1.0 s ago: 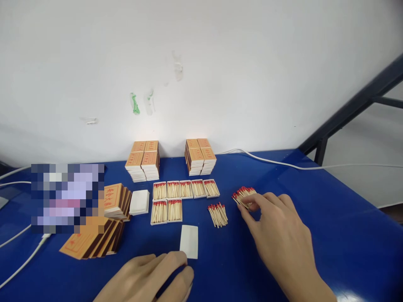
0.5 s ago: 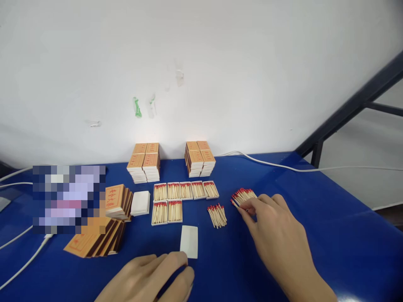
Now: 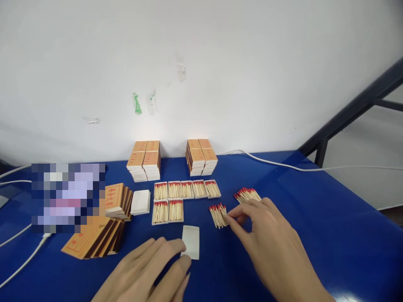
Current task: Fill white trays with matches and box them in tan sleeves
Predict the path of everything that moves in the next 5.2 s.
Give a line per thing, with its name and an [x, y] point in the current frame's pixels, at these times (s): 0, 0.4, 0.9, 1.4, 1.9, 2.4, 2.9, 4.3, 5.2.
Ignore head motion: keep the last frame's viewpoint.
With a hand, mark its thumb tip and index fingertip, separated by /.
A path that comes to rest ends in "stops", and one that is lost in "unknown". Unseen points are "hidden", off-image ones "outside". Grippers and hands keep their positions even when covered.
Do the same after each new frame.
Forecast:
empty white tray: [191, 242] [190, 242] [191, 244] [189, 243] [190, 242] [190, 243] [190, 243] [193, 255] [194, 267]
single red-tipped match: hidden hidden hidden [239, 201] [235, 205] [222, 212] hidden hidden hidden
left hand: [177, 262]/[188, 258] [182, 263]/[196, 248] [185, 264]/[196, 255] [184, 269]/[196, 260] [183, 268]/[196, 258] [183, 271]/[196, 262] [183, 269]/[195, 260] [181, 263]/[194, 242] [189, 273]/[185, 250]
right hand: [229, 213]/[231, 226] [225, 212]/[230, 225] [228, 207]/[232, 217] [245, 199]/[243, 204] [241, 205]/[242, 215] [224, 212]/[229, 225] [220, 209]/[232, 211] [214, 225]/[212, 217] [214, 222]/[215, 223]

